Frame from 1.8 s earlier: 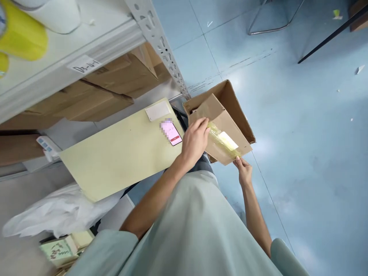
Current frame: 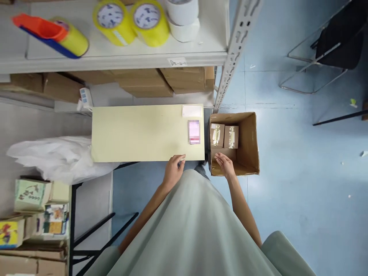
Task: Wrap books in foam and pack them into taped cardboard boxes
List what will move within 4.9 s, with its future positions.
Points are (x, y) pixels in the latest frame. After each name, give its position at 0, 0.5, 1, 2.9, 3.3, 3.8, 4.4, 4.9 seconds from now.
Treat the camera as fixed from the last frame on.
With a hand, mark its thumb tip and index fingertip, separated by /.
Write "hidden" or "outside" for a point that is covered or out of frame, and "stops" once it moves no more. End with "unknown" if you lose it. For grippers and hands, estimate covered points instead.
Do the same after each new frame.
green paperback book: (30, 193) (30, 193) (30, 193) outside outside (44, 158) (79, 126) (70, 143)
left hand: (183, 160)/(187, 157) (123, 194)/(126, 183) (47, 265)/(44, 258) outside/(8, 238) outside/(36, 207) (21, 182)/(56, 165) (91, 156)/(91, 146) (37, 153)/(74, 143)
right hand: (219, 154)/(219, 153) (166, 166)/(170, 162) (52, 229)/(68, 213) outside/(2, 215) (3, 229)/(37, 212) (62, 172)/(84, 168) (73, 135)/(93, 131) (61, 148)/(81, 137)

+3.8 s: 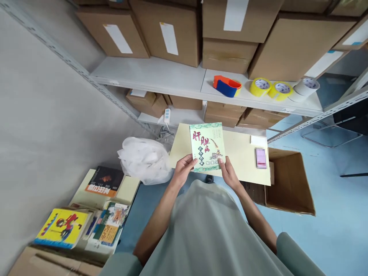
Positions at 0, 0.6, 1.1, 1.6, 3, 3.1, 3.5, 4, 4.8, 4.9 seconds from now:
green paperback book: (208, 146) (226, 130) (229, 138) (224, 135) (226, 135) (227, 136) (225, 140) (221, 132) (206, 139) (203, 140)
left hand: (199, 159)/(200, 155) (227, 153)/(226, 146) (216, 142)/(214, 141) (223, 148)/(219, 143) (209, 136)/(207, 134) (209, 136)/(205, 130) (211, 141)/(208, 140) (210, 129)/(203, 139) (200, 145)/(194, 140) (198, 146)/(193, 141)
right hand: (220, 159)/(218, 161) (222, 136)/(223, 136) (235, 142)/(227, 138) (227, 144)/(226, 139) (234, 140)/(230, 136) (234, 140)/(231, 133) (235, 138)/(230, 139) (229, 131)/(235, 145) (212, 146)/(212, 143) (208, 148)/(209, 145)

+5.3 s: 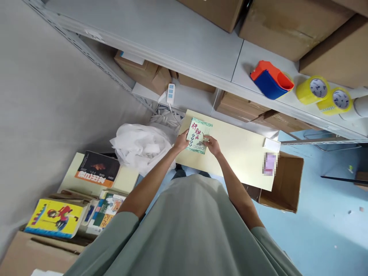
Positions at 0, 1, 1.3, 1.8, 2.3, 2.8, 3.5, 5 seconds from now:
white foam sheet: hidden (133, 142) (108, 133) (89, 120) (170, 140) (206, 148) (231, 157) (227, 150)
left hand: (191, 142)/(192, 130) (121, 133)/(121, 134) (87, 126)/(95, 127) (50, 118)/outside (145, 123)/(148, 119) (179, 132)/(173, 133) (206, 158)/(207, 147) (223, 151)/(218, 136)

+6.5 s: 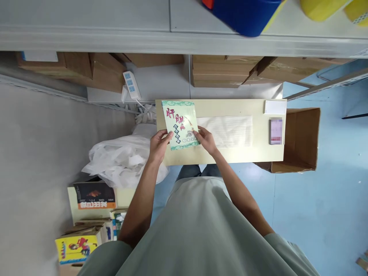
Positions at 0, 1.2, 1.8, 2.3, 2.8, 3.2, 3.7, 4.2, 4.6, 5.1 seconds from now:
green paperback book: (181, 124) (234, 129) (233, 131) (233, 130) (233, 129) (232, 129) (231, 129) (233, 129) (236, 129) (219, 134)
white foam sheet: (221, 131) (221, 131) (217, 131) (233, 128) (238, 128) (236, 128) (234, 127) (236, 128) (238, 127) (216, 132)
left hand: (174, 132)/(172, 132) (232, 136)/(225, 136) (199, 139)/(190, 137) (241, 136)/(237, 137) (246, 140)/(247, 139) (244, 142)/(247, 139) (234, 139)/(234, 130) (236, 139)/(235, 130) (244, 135)/(242, 130) (212, 135)/(211, 134)
right hand: (194, 131)/(194, 126) (243, 135)/(242, 133) (242, 137)/(243, 135) (243, 137)/(242, 135) (251, 130)/(247, 133) (240, 130)/(240, 126) (239, 131)/(242, 129) (246, 128)/(245, 131) (248, 130)/(241, 132) (221, 135)/(215, 135)

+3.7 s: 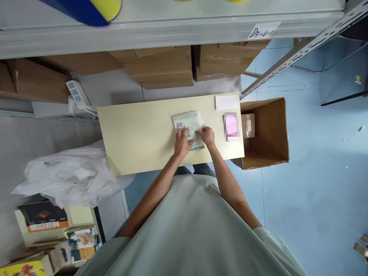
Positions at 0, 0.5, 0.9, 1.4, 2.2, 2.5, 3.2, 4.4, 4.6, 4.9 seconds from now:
green paperback book: (189, 130) (189, 131) (180, 131) (162, 139) (146, 137) (121, 130) (118, 131) stops
white foam sheet: (189, 128) (190, 129) (180, 130) (156, 138) (144, 136) (121, 130) (118, 132) stops
left hand: (192, 141)/(190, 131) (193, 141)/(191, 132) (189, 137)/(188, 132) (154, 141)/(155, 139) (132, 141)/(136, 137) (108, 134)/(112, 131) (55, 183)/(65, 172) outside outside outside
right hand: (197, 132)/(201, 129) (202, 128)/(203, 132) (189, 132)/(189, 134) (160, 141)/(158, 140) (157, 139)/(159, 133) (134, 132)/(135, 125) (103, 162)/(113, 152) outside outside outside

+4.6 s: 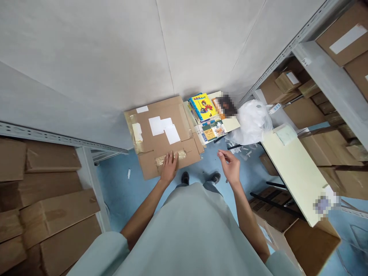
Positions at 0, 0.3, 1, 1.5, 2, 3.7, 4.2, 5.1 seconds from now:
folding cardboard box with white labels: (163, 136) (164, 135) (133, 81) (263, 122) (319, 162) (309, 163) (301, 167) (303, 165)
left hand: (175, 169)/(177, 153) (169, 166)/(175, 151) (123, 104)/(111, 100) (290, 113)/(267, 108) (330, 145)/(319, 138) (331, 145)/(319, 146) (322, 154)/(306, 151) (320, 151)/(308, 145)
right hand: (220, 153)/(216, 152) (218, 154)/(215, 152) (245, 128)/(238, 125) (345, 163)/(335, 154) (362, 204)/(359, 201) (352, 185)/(336, 180) (345, 180)/(336, 178) (352, 185)/(337, 181)

